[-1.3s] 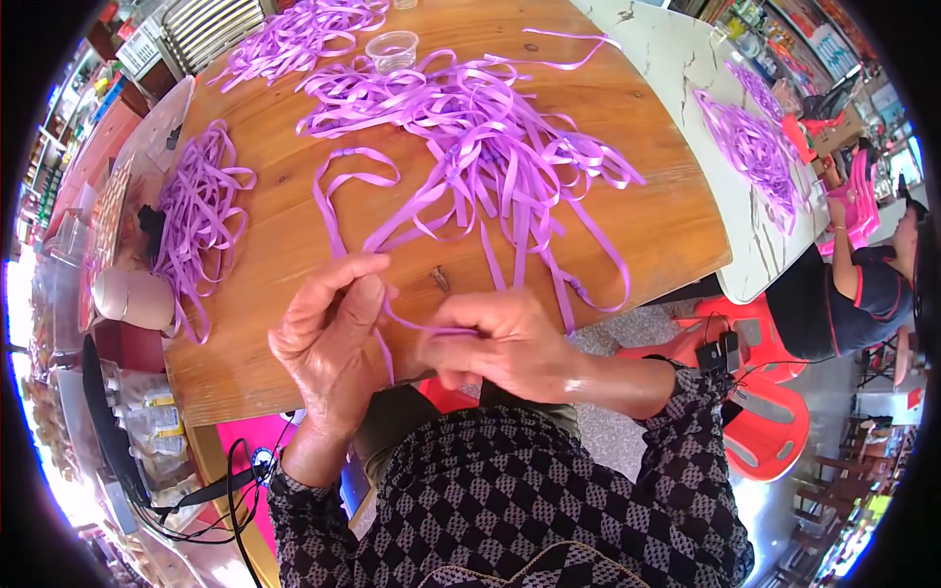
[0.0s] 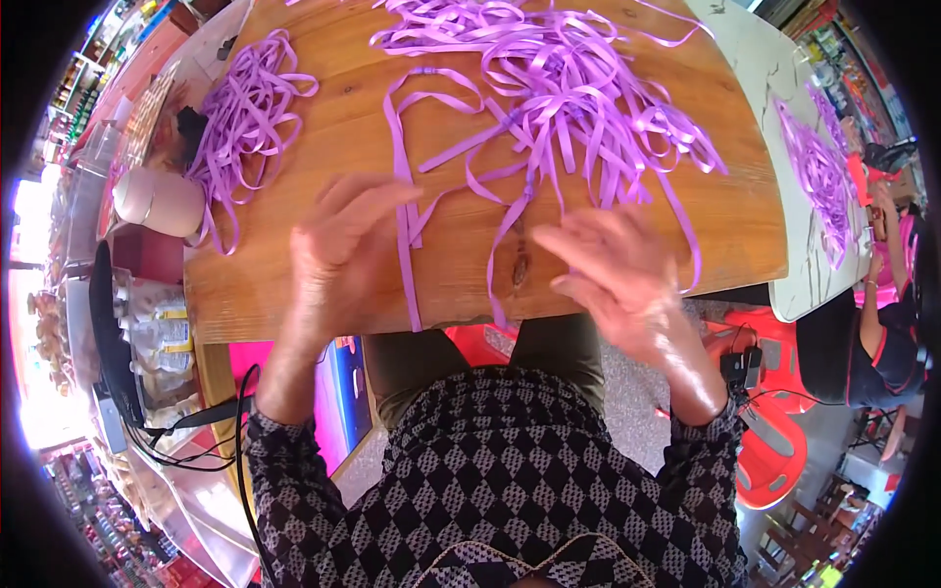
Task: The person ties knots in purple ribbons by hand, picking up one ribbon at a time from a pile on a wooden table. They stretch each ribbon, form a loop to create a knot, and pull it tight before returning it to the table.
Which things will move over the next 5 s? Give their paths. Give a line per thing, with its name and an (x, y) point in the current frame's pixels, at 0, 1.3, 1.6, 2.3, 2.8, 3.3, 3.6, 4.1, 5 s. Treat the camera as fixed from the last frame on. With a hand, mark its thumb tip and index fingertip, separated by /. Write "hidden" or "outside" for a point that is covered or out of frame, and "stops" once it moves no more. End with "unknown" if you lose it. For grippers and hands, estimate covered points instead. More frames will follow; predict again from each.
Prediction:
purple ribbon with bead: (396, 132) (412, 120) (404, 129) (422, 154) (423, 165) (423, 187) (416, 192) (419, 192) (425, 196)
left hand: (398, 229)/(411, 196) (508, 240)/(498, 239) (521, 215)/(533, 213) (531, 261)/(534, 236) (534, 271)/(526, 251) (517, 256)/(516, 264) (515, 246)/(516, 254) (518, 262)/(518, 256) (497, 274)/(499, 233)
right hand: (565, 282)/(558, 229) (573, 222)/(582, 213) (549, 256)/(556, 249) (544, 235)/(553, 230) (541, 250)/(535, 245) (526, 270)/(534, 241) (528, 275)/(534, 255) (534, 275)/(530, 253) (551, 300)/(557, 288)

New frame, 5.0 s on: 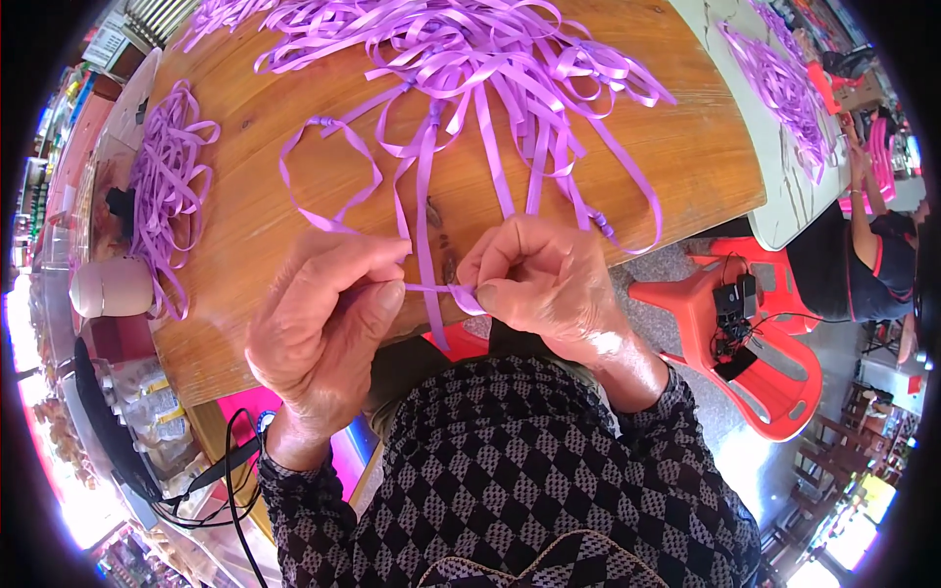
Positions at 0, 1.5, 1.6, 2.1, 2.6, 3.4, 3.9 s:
purple ribbon with bead: (316, 219) (316, 235) (315, 236) (313, 238) (311, 238) (311, 235) (318, 240)
left hand: (403, 286)/(391, 241) (439, 288)/(436, 271) (433, 284)/(433, 271) (449, 287)/(446, 271) (447, 299)/(449, 280) (441, 278)/(437, 277) (452, 280)/(457, 279)
right hand: (483, 295)/(486, 280) (490, 277)/(492, 261) (503, 271)/(505, 249) (480, 282)/(479, 271) (483, 289)/(486, 288) (484, 277)/(481, 267) (490, 270)/(491, 270)

